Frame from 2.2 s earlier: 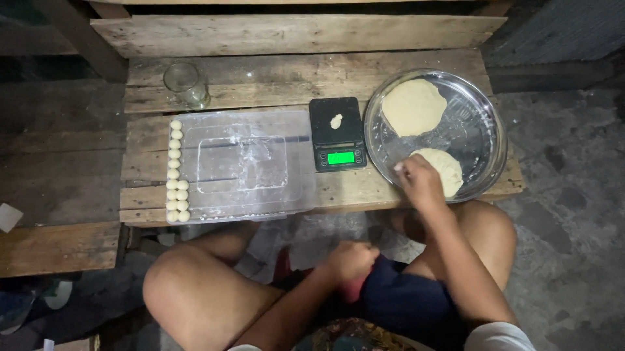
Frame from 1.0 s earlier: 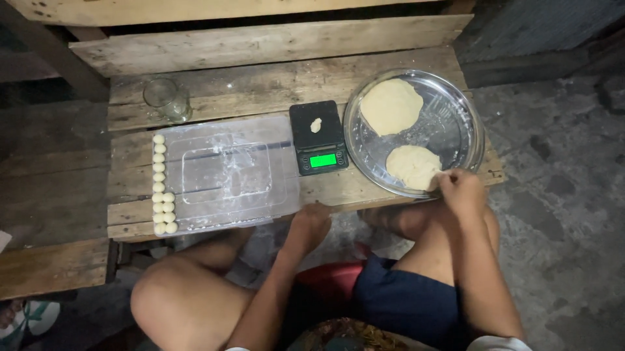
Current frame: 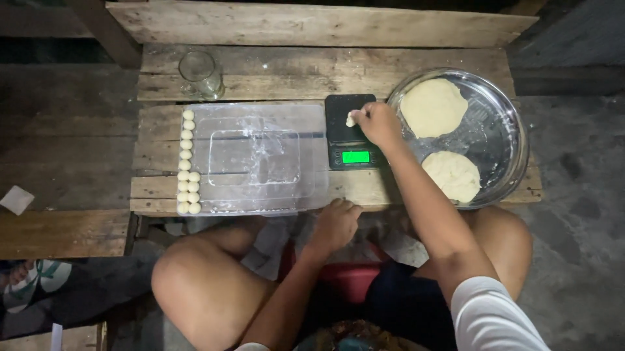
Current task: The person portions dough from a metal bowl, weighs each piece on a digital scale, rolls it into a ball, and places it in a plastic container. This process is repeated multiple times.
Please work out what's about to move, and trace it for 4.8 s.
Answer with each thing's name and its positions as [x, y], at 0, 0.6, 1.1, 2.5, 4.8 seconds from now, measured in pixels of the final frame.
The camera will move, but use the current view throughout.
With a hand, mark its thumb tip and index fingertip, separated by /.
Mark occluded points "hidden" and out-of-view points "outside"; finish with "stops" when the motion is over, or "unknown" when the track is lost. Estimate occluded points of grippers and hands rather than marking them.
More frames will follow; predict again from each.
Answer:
left hand: [354, 218]/[357, 214] [362, 215]/[363, 215] [361, 218]/[364, 213] [357, 221]/[364, 215] [356, 275]/[384, 242]
right hand: [354, 113]/[360, 120] [368, 119]/[366, 119] [394, 173]/[399, 168] [481, 181]/[481, 175] [387, 329]/[407, 258]

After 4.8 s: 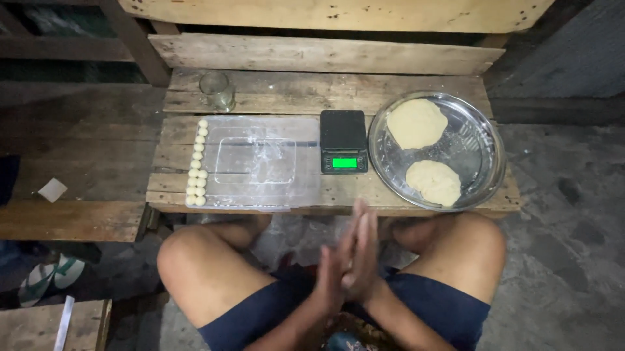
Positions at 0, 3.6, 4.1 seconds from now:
left hand: [328, 246]/[356, 222] [341, 278]/[358, 265] [357, 255]/[356, 247]
right hand: [348, 285]/[367, 225] [360, 247]/[366, 228] [349, 254]/[353, 205]

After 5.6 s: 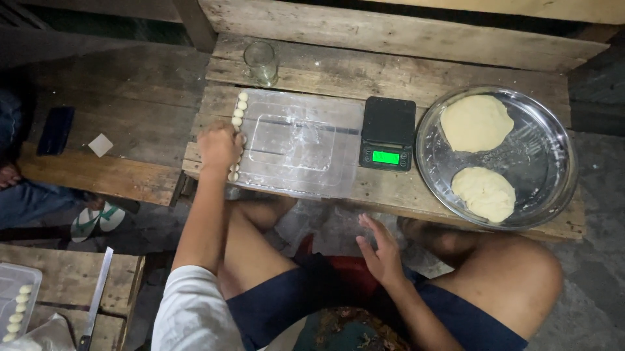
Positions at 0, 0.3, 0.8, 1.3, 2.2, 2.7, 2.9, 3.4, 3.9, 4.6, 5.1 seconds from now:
clear glass mug: [262, 62] [262, 62] [262, 62] [263, 60] [176, 52] [191, 45] [190, 46] [217, 53] stops
left hand: [238, 139]/[233, 136] [244, 145]/[248, 140] [242, 140]/[239, 138] [250, 74]/[248, 78] [169, 65]/[178, 71] [182, 62]/[193, 65] [183, 63]/[188, 65] [318, 149]/[311, 156] [477, 243]/[485, 204] [495, 219]/[523, 183] [497, 206]/[520, 174]
right hand: [360, 237]/[365, 215] [358, 237]/[362, 216] [360, 236]/[363, 215] [352, 240]/[353, 222] [350, 231]/[349, 216] [352, 230]/[352, 214] [351, 228]/[351, 213] [490, 192]/[499, 190] [494, 213]/[524, 192] [505, 201]/[508, 197] [503, 203]/[509, 195]

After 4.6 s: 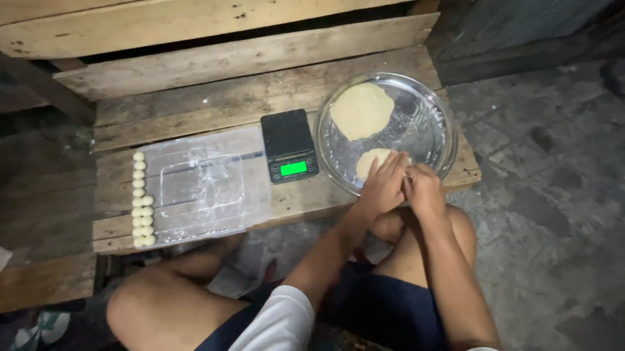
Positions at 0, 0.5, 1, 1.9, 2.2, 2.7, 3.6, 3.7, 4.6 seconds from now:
small dough piece: hidden hidden [410, 176] [434, 161] [392, 161] [372, 169] [361, 178] [359, 179] [285, 143]
left hand: [401, 193]/[407, 154] [399, 180]/[403, 147] [402, 182]/[407, 153] [411, 183]/[406, 149] [382, 169]/[382, 166] [363, 171]/[360, 167] [361, 181]/[357, 172] [359, 182]/[355, 174] [290, 145]/[287, 143]
right hand: [402, 174]/[403, 169] [400, 177]/[403, 168] [404, 178]/[409, 167] [437, 168]/[445, 152] [398, 160]/[402, 149] [362, 174]/[368, 165] [372, 168]/[363, 171] [369, 166]/[362, 171] [396, 162]/[383, 151]

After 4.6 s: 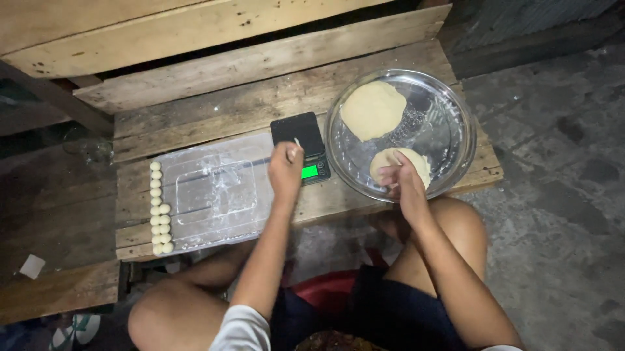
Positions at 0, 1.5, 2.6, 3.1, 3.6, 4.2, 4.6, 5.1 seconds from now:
left hand: [300, 150]/[297, 148] outside [400, 219]/[405, 188] [373, 269]/[380, 253] [323, 267]/[328, 259] [329, 277]/[329, 278] [332, 276]/[334, 275] [339, 279]/[341, 273]
right hand: [409, 165]/[395, 153] [421, 180]/[433, 169] [422, 178]/[427, 177] [382, 177]/[388, 156] [288, 169]/[294, 142] [295, 149]/[299, 147] [289, 143]/[295, 144] [401, 163]/[405, 164]

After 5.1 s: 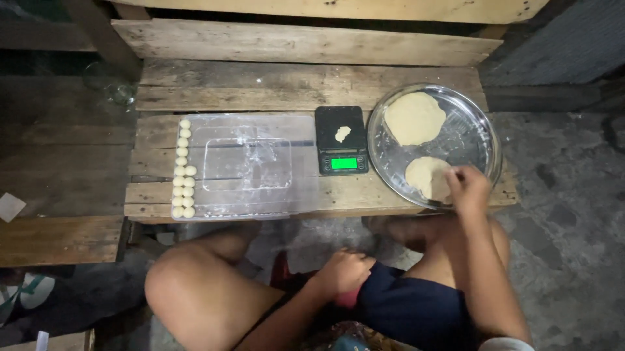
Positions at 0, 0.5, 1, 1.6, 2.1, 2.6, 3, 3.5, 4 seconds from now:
small dough piece: [343, 134] [343, 134] [343, 134] [339, 136] [354, 162] hidden hidden hidden hidden
left hand: [369, 271]/[370, 266] [367, 271]/[370, 267] [367, 269]/[362, 272] [361, 269]/[357, 266] [352, 228]/[372, 233] [380, 254]/[388, 239] [357, 265]/[379, 243] [357, 280]/[371, 258] [353, 280]/[376, 247]
right hand: [447, 171]/[450, 172] [465, 187]/[466, 187] [462, 185]/[465, 184] [334, 143]/[343, 120] [353, 168]/[361, 161] [379, 277]/[414, 233] [391, 286]/[407, 226] [365, 340]/[368, 260] [378, 288]/[387, 239]

